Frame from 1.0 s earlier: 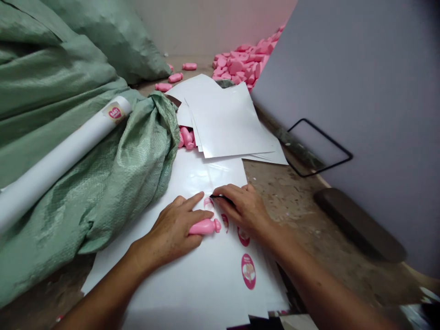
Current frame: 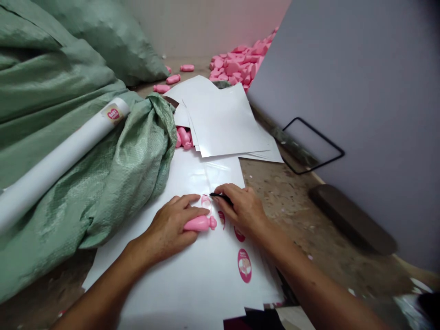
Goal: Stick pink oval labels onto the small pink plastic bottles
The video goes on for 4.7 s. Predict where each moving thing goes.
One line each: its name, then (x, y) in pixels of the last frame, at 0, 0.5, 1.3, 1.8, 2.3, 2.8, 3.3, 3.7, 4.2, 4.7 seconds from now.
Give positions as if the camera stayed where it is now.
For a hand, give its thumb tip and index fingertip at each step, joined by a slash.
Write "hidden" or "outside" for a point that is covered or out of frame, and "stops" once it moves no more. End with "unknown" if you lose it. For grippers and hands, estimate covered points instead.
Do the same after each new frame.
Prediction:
small pink plastic bottle: (198, 224) (198, 223) (184, 297) (192, 325) (190, 306) (202, 310) (200, 305) (202, 306) (204, 313) (205, 312)
pink oval label: (206, 201) (207, 203) (225, 250) (225, 318) (232, 302) (213, 328) (209, 323) (209, 321) (210, 323) (208, 317)
small black tweezers: (221, 197) (216, 195) (256, 243) (268, 281) hidden hidden hidden hidden hidden hidden
left hand: (189, 229)/(209, 215) (187, 228)/(208, 217) outside/(214, 277) outside/(222, 293) outside/(211, 277) (180, 266)/(208, 266) (180, 268)/(205, 263) (182, 269)/(206, 260) (199, 289)/(207, 263) (221, 306)/(214, 273)
right hand: (216, 195)/(214, 196) (208, 193)/(211, 195) (237, 239)/(243, 245) (246, 278)/(243, 279) (239, 289)/(250, 297) (227, 326)/(226, 321) (221, 325)/(221, 318) (221, 319)/(221, 314) (221, 316)/(221, 311) (221, 306)/(216, 297)

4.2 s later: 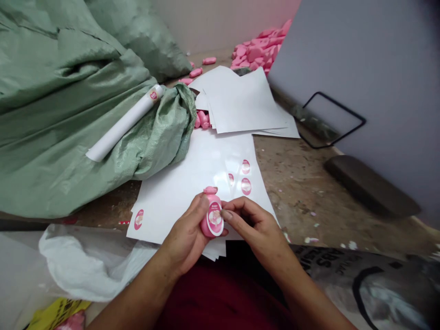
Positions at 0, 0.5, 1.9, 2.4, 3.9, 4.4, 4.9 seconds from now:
small pink plastic bottle: (212, 213) (212, 213) (202, 226) hidden hidden hidden hidden
pink oval label: (215, 218) (215, 219) (202, 230) hidden hidden hidden hidden
small black tweezers: hidden hidden (237, 201) (245, 243) hidden (366, 58) (291, 110)
empty white backing sheet: (189, 181) (189, 181) (189, 181) (189, 181) hidden (264, 41) (240, 94)
white sheet with pink oval labels: hidden hidden hidden hidden (197, 172) (197, 172) (192, 181)
left hand: (209, 194)/(216, 191) (222, 204)/(221, 198) (213, 225)/(210, 213) (116, 236)/(112, 222) unknown
right hand: (222, 211)/(224, 216) (224, 212)/(222, 213) (223, 202)/(229, 198) (237, 238)/(226, 219) unknown

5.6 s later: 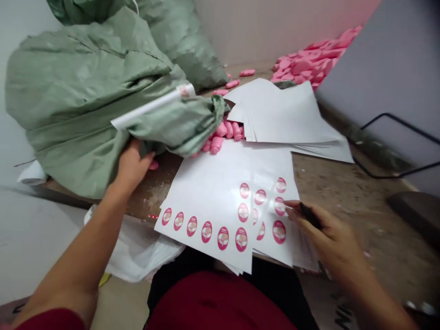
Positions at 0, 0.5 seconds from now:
small black tweezers: (309, 215) (334, 254)
large green woven sack: (96, 101) (154, 127)
left hand: (150, 155)/(139, 141) (174, 232)/(179, 206)
right hand: (286, 211)/(280, 206) (321, 244)/(306, 235)

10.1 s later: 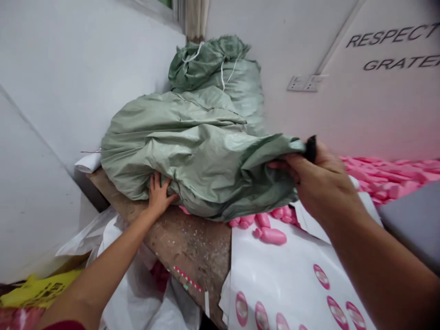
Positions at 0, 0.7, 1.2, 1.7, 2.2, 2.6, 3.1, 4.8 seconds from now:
small black tweezers: (310, 149) (227, 155) (252, 130) (227, 160) (210, 164) (200, 166) (199, 214) outside
large green woven sack: (189, 154) (167, 146) (167, 148) (162, 148) (161, 144) (167, 145) (169, 137) (171, 138)
left hand: (175, 195)/(171, 179) (149, 195)/(150, 183) (205, 243)/(215, 234) (201, 182)/(202, 174) (183, 171)/(187, 173) (190, 189)/(188, 174) (181, 161)/(178, 158) unknown
right hand: (278, 150)/(281, 147) (217, 163)/(212, 151) (236, 137)/(230, 132) (222, 169)/(217, 164) (197, 175)/(190, 170) (194, 172)/(197, 172) (196, 221)/(190, 222) outside

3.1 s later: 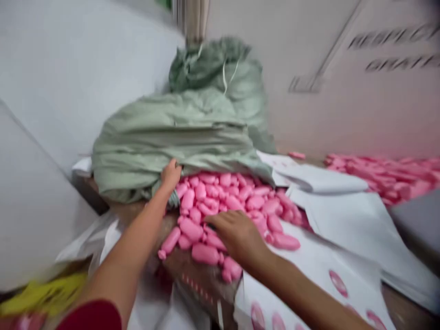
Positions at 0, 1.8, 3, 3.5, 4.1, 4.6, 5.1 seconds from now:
small black tweezers: (212, 226) outside outside outside outside outside outside
white sheet with pink oval labels: (302, 284) (302, 284) (275, 280) (281, 259) (279, 258) (285, 260) (283, 263)
large green woven sack: (175, 142) (161, 163) stops
white plastic bag: (148, 284) hidden outside stops
right hand: (209, 234)/(202, 234) outside outside outside outside outside outside

